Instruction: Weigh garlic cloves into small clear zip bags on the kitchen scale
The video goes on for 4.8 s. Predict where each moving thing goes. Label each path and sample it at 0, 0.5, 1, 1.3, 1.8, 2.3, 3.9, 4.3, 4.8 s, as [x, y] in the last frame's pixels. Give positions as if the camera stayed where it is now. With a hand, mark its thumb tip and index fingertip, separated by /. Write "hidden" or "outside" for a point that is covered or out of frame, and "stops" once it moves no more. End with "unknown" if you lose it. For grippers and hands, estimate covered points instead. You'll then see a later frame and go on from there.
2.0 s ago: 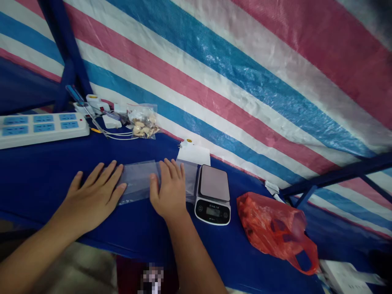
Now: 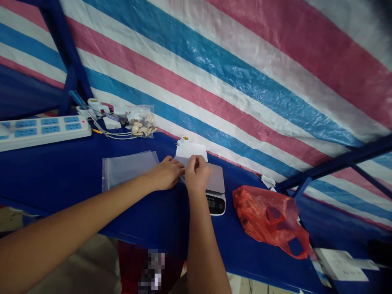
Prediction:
stack of larger clear zip bags: [129, 169] [129, 169] [129, 169] [129, 169] [129, 168] [140, 168] [133, 172] [135, 172] [131, 173]
small clear zip bag: [183, 167] [183, 167] [170, 165] [152, 165] [149, 165] [153, 167] [154, 170] [179, 168] [158, 177]
left hand: [178, 175]/[183, 175] [178, 175]/[179, 178] [154, 168]/[159, 175] [95, 173]/[113, 165] [123, 162]/[106, 153] [135, 162]/[114, 149] [130, 168]/[122, 152] [132, 166]/[118, 146] [134, 166]/[129, 153]
right hand: [194, 156]/[190, 164] [196, 156]/[191, 163] [198, 155]/[193, 162] [178, 160]/[176, 162] [170, 166]/[174, 158] [169, 166]/[172, 160] [175, 155]/[168, 162] [192, 153]/[187, 158] [174, 159]/[170, 165]

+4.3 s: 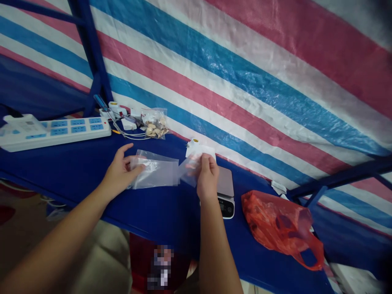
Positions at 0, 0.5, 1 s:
small clear zip bag: [190, 169] [170, 177] [173, 176]
left hand: [148, 165]/[134, 146] [149, 165]/[144, 153] [148, 165]/[144, 154]
right hand: [204, 155]/[199, 160] [186, 161]/[182, 165] [194, 162]/[194, 159]

